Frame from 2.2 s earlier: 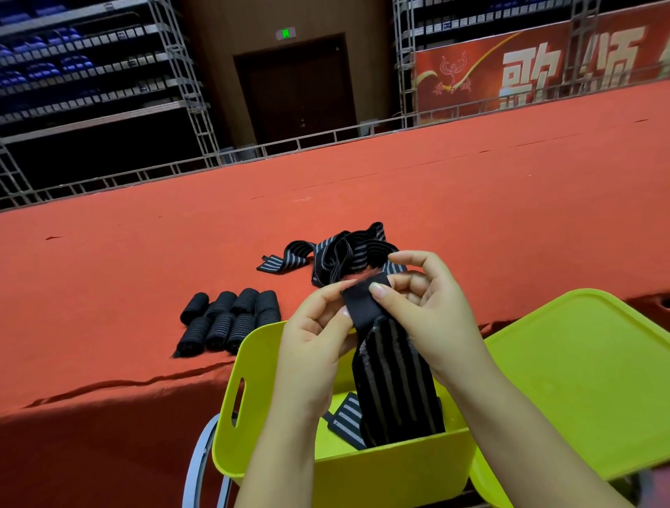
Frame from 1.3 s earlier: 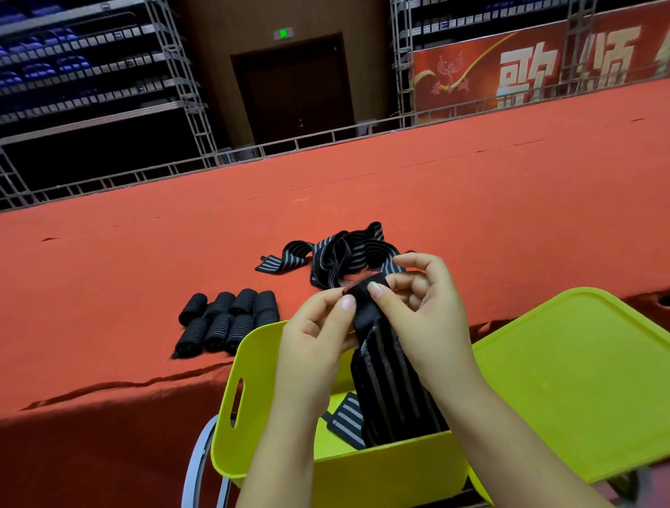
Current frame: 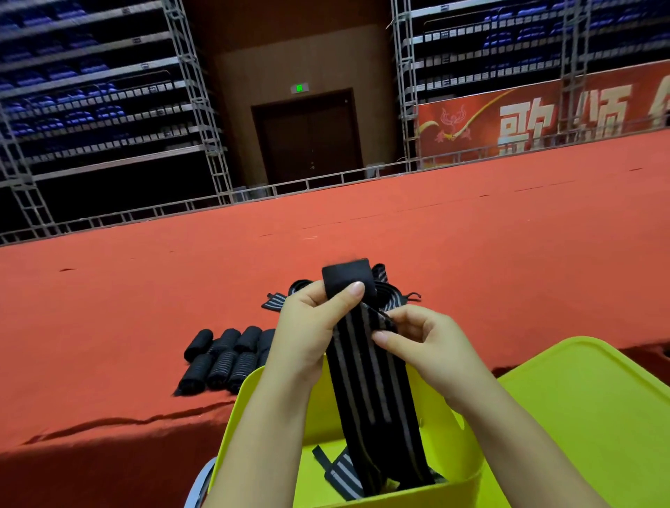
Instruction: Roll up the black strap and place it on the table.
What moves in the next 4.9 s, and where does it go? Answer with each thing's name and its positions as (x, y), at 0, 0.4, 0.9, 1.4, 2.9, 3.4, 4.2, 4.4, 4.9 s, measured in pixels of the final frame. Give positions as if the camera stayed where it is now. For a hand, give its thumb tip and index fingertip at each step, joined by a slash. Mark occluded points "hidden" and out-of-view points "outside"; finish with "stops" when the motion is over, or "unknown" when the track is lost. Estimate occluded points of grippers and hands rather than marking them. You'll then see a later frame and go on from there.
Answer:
black strap with grey stripes: (372, 382) (375, 385) (393, 339) (377, 271) (366, 368) (378, 407) (395, 418) (394, 420) (378, 403)
left hand: (363, 286)/(365, 289) (361, 274)/(367, 274) (384, 346)/(372, 313) (366, 350)/(366, 332) (341, 285)/(345, 283) (371, 364)/(377, 354) (392, 384)/(391, 384) (395, 386)/(392, 383) (368, 361)/(370, 353)
right hand: (373, 336)/(371, 330) (380, 340)/(380, 339) (400, 270)/(425, 257) (393, 154)/(435, 140) (367, 317)/(386, 273) (375, 346)/(365, 333) (383, 336)/(378, 334) (397, 316)/(380, 343) (386, 370)/(373, 346)

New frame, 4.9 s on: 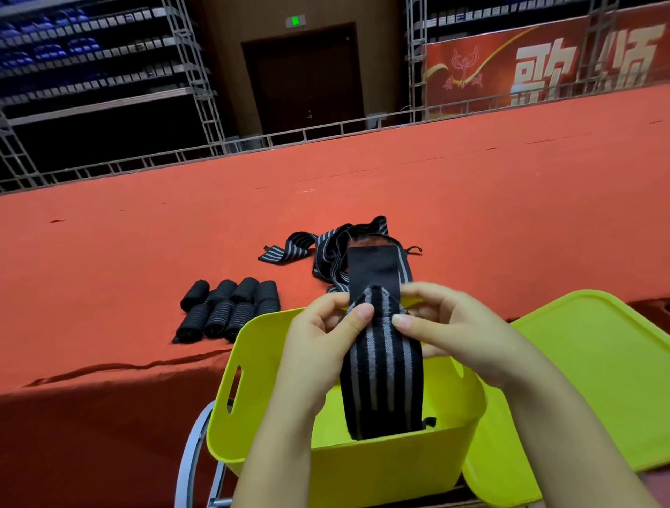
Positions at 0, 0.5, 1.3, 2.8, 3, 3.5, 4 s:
black strap with grey stripes: (381, 351) (391, 359) (386, 350) (399, 347) (398, 350) (382, 339) (382, 342)
left hand: (372, 309)/(373, 301) (359, 326)/(380, 299) (377, 322)/(370, 295) (366, 288)/(392, 296) (380, 302)/(386, 300) (368, 309)/(354, 261) (368, 327)/(355, 270)
right hand: (391, 317)/(378, 294) (406, 322)/(402, 301) (394, 335)/(385, 282) (404, 316)/(414, 298) (403, 322)/(409, 308) (403, 298)/(391, 260) (396, 318)/(393, 278)

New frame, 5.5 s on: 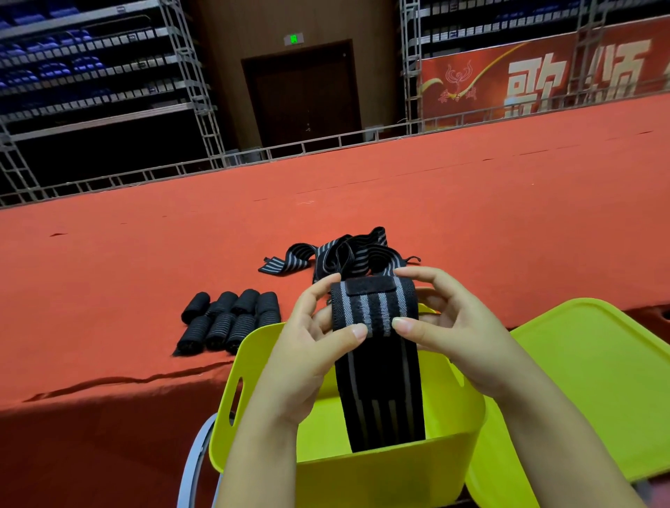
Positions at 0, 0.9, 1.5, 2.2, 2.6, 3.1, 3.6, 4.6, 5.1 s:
black strap with grey stripes: (378, 351) (384, 328) (379, 350) (380, 348) (374, 342) (380, 341) (377, 346) stops
left hand: (369, 339)/(352, 281) (372, 320)/(375, 313) (358, 316)/(372, 309) (366, 349)/(355, 294) (370, 331)/(366, 290) (375, 316)/(334, 256) (370, 326)/(341, 261) (367, 320)/(357, 295) (364, 328)/(350, 280)
right hand: (393, 328)/(393, 275) (398, 299)/(406, 254) (391, 337)/(387, 310) (398, 337)/(386, 287) (387, 328)/(399, 261) (393, 313)/(404, 257) (392, 324)/(391, 265) (386, 328)/(387, 283) (399, 312)/(384, 287)

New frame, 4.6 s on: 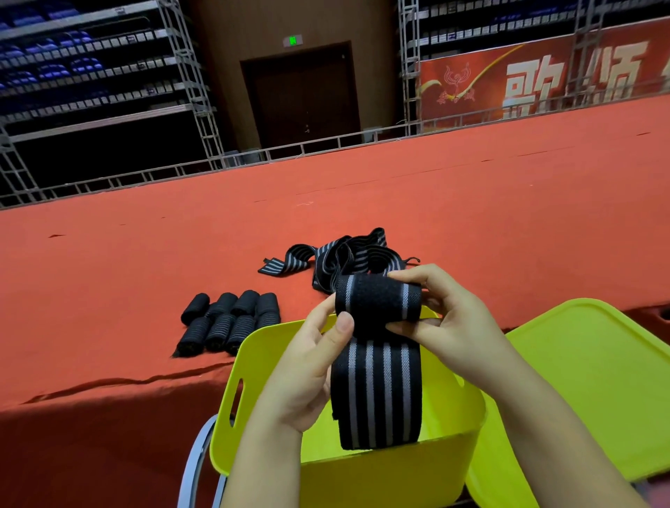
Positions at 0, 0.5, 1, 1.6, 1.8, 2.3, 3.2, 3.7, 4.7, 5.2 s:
black strap with grey stripes: (378, 346) (383, 355) hidden (386, 330) (391, 326) (372, 331) (542, 197) (511, 228) (481, 254) (446, 249)
black strap with grey stripes: (390, 261) (390, 261) (390, 261) (390, 261) (390, 261) (390, 261) (390, 261) (390, 261) (390, 261) (398, 293)
left hand: (368, 320)/(357, 295) (365, 329)/(351, 280) (377, 336)/(367, 299) (377, 337)/(368, 309) (363, 317)/(374, 317) (361, 317)/(370, 305) (419, 255)/(422, 252) (464, 267)/(459, 266) (362, 278)/(362, 276) (357, 284)/(356, 285)
right hand: (387, 328)/(388, 284) (400, 312)/(385, 288) (398, 322)/(403, 265) (391, 331)/(400, 267) (388, 332)/(402, 268) (379, 361)/(372, 330) (441, 255)/(446, 238) (476, 270)/(484, 261) (460, 270)/(459, 256) (404, 293)/(415, 280)

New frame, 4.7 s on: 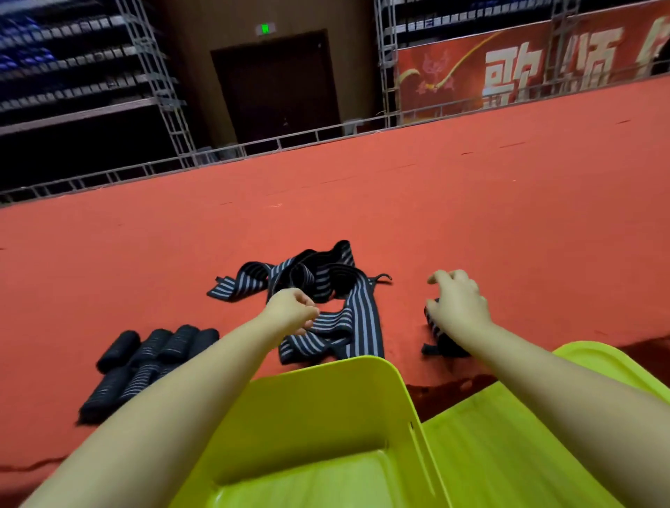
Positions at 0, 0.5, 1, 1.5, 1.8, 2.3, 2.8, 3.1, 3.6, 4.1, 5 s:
black strap with grey stripes: (445, 335) (388, 331) stops
black strap with grey stripes: (363, 319) (355, 321) (353, 287) (343, 314) (300, 302) (252, 323) (249, 324) (241, 323) (248, 302) (279, 301) (355, 320)
tangled bunch of black striped straps: (300, 277) (300, 277) (300, 277) (300, 277) (300, 277) (295, 277) (296, 277) (293, 284) (206, 337) (206, 337) (289, 310)
left hand: (314, 313)/(312, 311) (304, 324)/(303, 325) (324, 290)/(325, 301) (325, 289)/(316, 279) (296, 271)/(283, 250) (259, 303)/(256, 293) (245, 316)/(237, 312) (228, 319)/(214, 315) (243, 277)/(229, 279) (275, 295)/(277, 296) (261, 295)/(261, 290)
right hand: (433, 299)/(432, 280) (369, 323)/(383, 305) (371, 267)/(388, 231) (360, 294)/(371, 242) (349, 285)/(362, 244) (325, 286)/(329, 289) (347, 262)/(338, 261) (361, 269)/(356, 265) (299, 268)/(304, 288) (322, 291)/(310, 270) (388, 313)/(375, 285)

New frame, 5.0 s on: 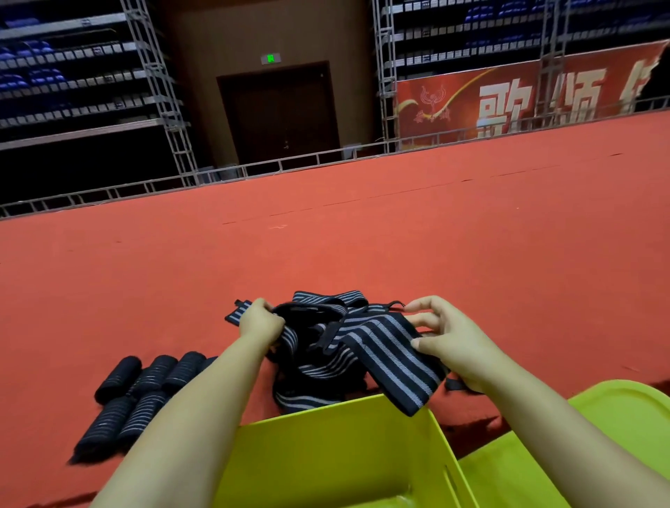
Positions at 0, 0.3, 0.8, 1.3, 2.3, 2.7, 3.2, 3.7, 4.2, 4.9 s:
black strap with grey stripes: (393, 356) (399, 361) (419, 368) (423, 383) (413, 397) (423, 391) (348, 410) outside outside outside
tangled bunch of black striped straps: (311, 340) (313, 339) (327, 344) (313, 349) (316, 358) (317, 348) (255, 391) (255, 391) (255, 391) (297, 348)
left hand: (274, 321)/(274, 316) (282, 315)/(270, 301) (333, 333)/(338, 317) (305, 328)/(313, 323) (333, 332)/(334, 333) (313, 322)/(308, 325) (301, 357)/(339, 398) (294, 497)/(283, 454) outside/(308, 494) (245, 419)/(259, 418)
right hand: (414, 346)/(401, 315) (415, 351)/(404, 318) (436, 357)/(420, 323) (456, 376)/(442, 350) (436, 377)/(415, 353) (439, 361)/(421, 333) (383, 395)/(355, 337) outside outside (349, 363)/(362, 356)

